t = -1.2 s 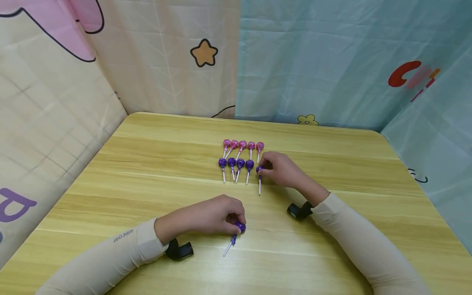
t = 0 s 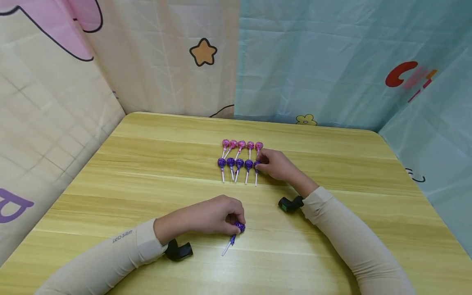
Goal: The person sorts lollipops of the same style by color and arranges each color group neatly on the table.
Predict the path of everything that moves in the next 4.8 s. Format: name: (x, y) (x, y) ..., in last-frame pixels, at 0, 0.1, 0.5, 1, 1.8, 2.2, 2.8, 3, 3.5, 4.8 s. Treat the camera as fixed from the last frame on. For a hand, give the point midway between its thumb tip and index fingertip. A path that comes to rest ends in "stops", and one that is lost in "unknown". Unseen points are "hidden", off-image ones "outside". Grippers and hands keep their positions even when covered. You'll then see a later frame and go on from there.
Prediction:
purple lollipop: (235, 234) (235, 235) (236, 235) (236, 235) (237, 235) (237, 236) (247, 212) (250, 202) (257, 178) (268, 170)
left hand: (239, 232) (239, 232) (239, 232) (239, 232) (239, 232) (239, 232) (250, 209) (253, 198) (260, 174) (271, 166)
right hand: (255, 165) (255, 165) (255, 164) (255, 164) (255, 163) (257, 164) (265, 168) (268, 171) (282, 180) (307, 185)

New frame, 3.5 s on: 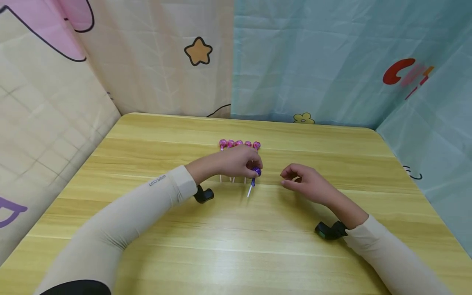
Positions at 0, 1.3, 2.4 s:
purple lollipop: (254, 179) (266, 170) hidden
left hand: (258, 175) (268, 166) unknown
right hand: (280, 180) (305, 185) unknown

